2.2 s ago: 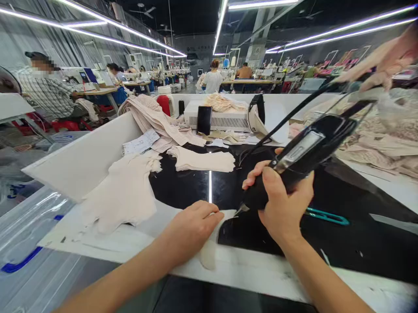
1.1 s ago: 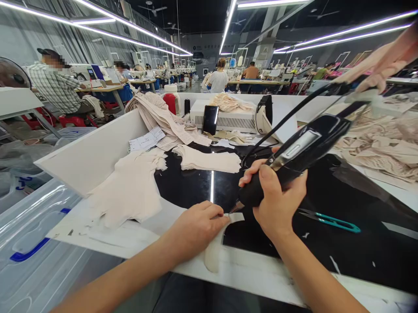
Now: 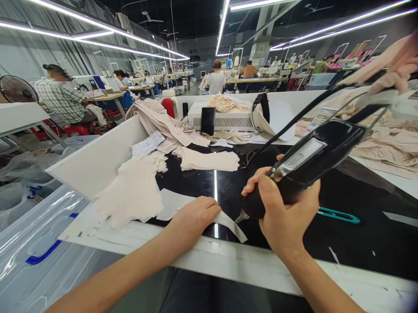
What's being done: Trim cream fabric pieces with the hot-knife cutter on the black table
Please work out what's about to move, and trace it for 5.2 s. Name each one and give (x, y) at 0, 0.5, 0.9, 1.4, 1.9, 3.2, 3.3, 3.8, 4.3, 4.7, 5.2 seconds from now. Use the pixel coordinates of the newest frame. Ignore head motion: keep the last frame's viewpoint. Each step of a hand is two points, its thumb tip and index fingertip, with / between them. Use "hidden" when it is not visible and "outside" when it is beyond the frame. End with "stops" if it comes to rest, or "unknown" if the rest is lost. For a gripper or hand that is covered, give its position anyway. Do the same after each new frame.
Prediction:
black hot-knife cutter: (304, 163) (301, 165) (298, 170) (295, 167) (290, 161) (282, 154) (286, 150) (278, 149) (264, 150) (272, 146) (323, 157)
cream fabric piece: (193, 209) (191, 206) (191, 205) (193, 207) (194, 207) (195, 206) (195, 206) (196, 205) (195, 204) (205, 213) (212, 216)
left hand: (207, 213)/(217, 218) (204, 216)/(213, 222) (216, 234)/(218, 225) (219, 255)/(223, 226) (222, 260)/(225, 227) (228, 259)/(229, 229) (228, 259)/(229, 229) (230, 260)/(229, 229) (226, 248)/(228, 224) (198, 219)/(204, 219) (212, 222)/(207, 229)
right hand: (255, 172)/(276, 172) (249, 175)/(270, 176) (247, 177)/(266, 178) (249, 176)/(267, 175) (248, 170)/(264, 167) (244, 164)/(265, 163) (245, 162)/(265, 161) (240, 158)/(257, 156) (230, 159)/(247, 156) (237, 158)/(251, 155) (268, 167)/(285, 160)

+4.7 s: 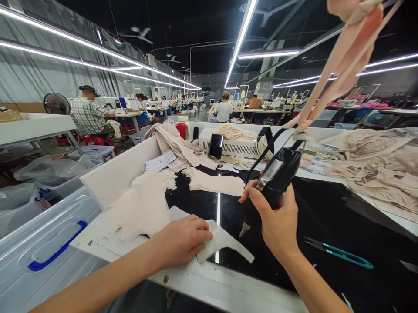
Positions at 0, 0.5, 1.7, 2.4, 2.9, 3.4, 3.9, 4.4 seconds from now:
black hot-knife cutter: (277, 178) (321, 193) (323, 200) (322, 200) (321, 202) (309, 195) (305, 192) (302, 191)
left hand: (203, 242)/(209, 243) (218, 247)/(212, 254) (240, 264)/(244, 266) (238, 261)/(243, 257) (235, 261)/(241, 257) (234, 261)/(241, 258) stops
right hand: (246, 185)/(259, 183) (273, 197)/(289, 192) (274, 203)/(293, 195) (277, 204)/(294, 196) (272, 205)/(293, 197) (269, 195)/(289, 190) (263, 194)/(283, 189) (263, 192)/(282, 189)

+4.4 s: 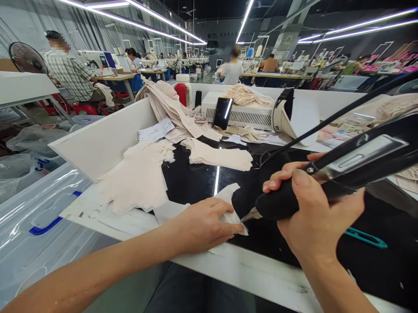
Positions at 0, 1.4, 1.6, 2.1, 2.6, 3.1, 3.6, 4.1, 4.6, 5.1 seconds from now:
black hot-knife cutter: (351, 165) (370, 178) (368, 178) (358, 169) (347, 168) (368, 180) (368, 180) (369, 181) (368, 182) (367, 177)
cream fabric piece: (212, 210) (227, 236) (226, 238) (227, 238) (227, 238) (218, 239) (214, 238) stops
left hand: (232, 233)/(241, 231) (230, 237)/(234, 229) (231, 238)/(233, 231) (231, 239)/(235, 231) (231, 242)/(236, 231) (232, 215)/(238, 215) (223, 216)/(231, 214) (222, 217)/(231, 213) (223, 235)/(233, 224) (223, 243)/(235, 230)
right hand: (285, 167)/(313, 162) (290, 178)/(317, 169) (287, 177)/(317, 169) (287, 170)/(317, 167) (278, 169)/(306, 165) (289, 177)/(318, 170) (287, 178)/(318, 170) (289, 180)/(319, 171) (289, 179)/(320, 171) (291, 175)/(324, 169)

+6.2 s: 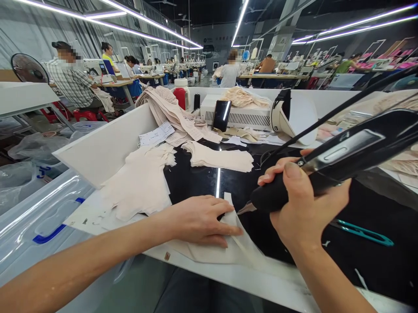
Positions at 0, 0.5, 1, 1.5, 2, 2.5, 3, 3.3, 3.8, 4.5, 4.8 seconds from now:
black hot-knife cutter: (337, 158) (327, 154) (379, 160) (384, 178) (368, 180) (349, 171) (346, 171) (336, 171) (363, 164) (394, 157) (394, 157)
cream fabric piece: (218, 243) (218, 244) (210, 229) (211, 230) (210, 224) (209, 225) (209, 225) (209, 225) (209, 230) (208, 227) (206, 225)
teal thread snips: (362, 232) (362, 232) (362, 232) (362, 232) (362, 232) (362, 232) (362, 232) (362, 232) (362, 232) (362, 232) (346, 232)
left hand: (230, 248)/(239, 232) (229, 248)/(239, 232) (217, 225)/(225, 212) (229, 216)/(235, 216) (232, 228)/(235, 228) (231, 230)/(237, 227) (230, 229)/(237, 227) (229, 230)/(237, 228) (226, 226)/(233, 226) (219, 209)/(215, 215) (209, 209)/(206, 211)
right hand: (278, 160)/(304, 160) (272, 156)/(297, 155) (304, 159)/(327, 162) (301, 170)/(314, 173) (289, 171)/(303, 174) (275, 167)/(293, 171) (273, 166)/(290, 169) (269, 168)/(289, 168) (286, 164)/(302, 167) (330, 229)/(322, 205) (331, 228)/(313, 213)

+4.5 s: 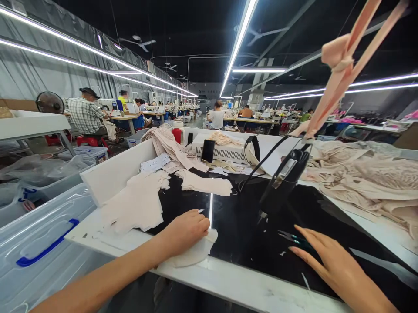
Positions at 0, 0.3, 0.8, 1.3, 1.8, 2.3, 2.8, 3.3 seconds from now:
cream fabric piece: (195, 248) (194, 247) (202, 256) (203, 276) (192, 307) (190, 295) (184, 304) (182, 305)
teal thread snips: (295, 239) (293, 242) (313, 255) (237, 278) (217, 290) (211, 290) (211, 290) (208, 291)
left hand: (205, 230)/(202, 235) (197, 230)/(194, 232) (219, 254)/(217, 250) (222, 267)/(223, 269) (216, 283)/(221, 286) (212, 289)/(199, 301) (210, 293)/(195, 303) (211, 293)/(187, 302)
right hand: (295, 248)/(292, 229) (295, 247)/(287, 238) (302, 252)/(305, 252) (246, 264)/(232, 259) (233, 277)/(221, 268) (228, 279)/(215, 277) (226, 282)/(214, 279) (225, 283)/(215, 280)

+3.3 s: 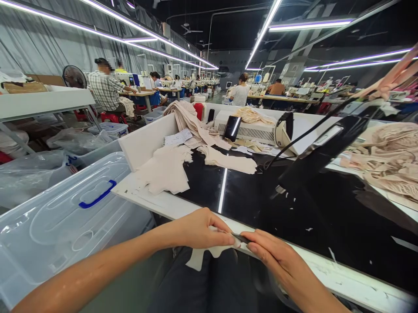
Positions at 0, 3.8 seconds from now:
cream fabric piece: (210, 250) (224, 157)
left hand: (236, 245)/(214, 248) (217, 142)/(216, 147)
right hand: (248, 241)/(234, 239) (243, 153)/(241, 157)

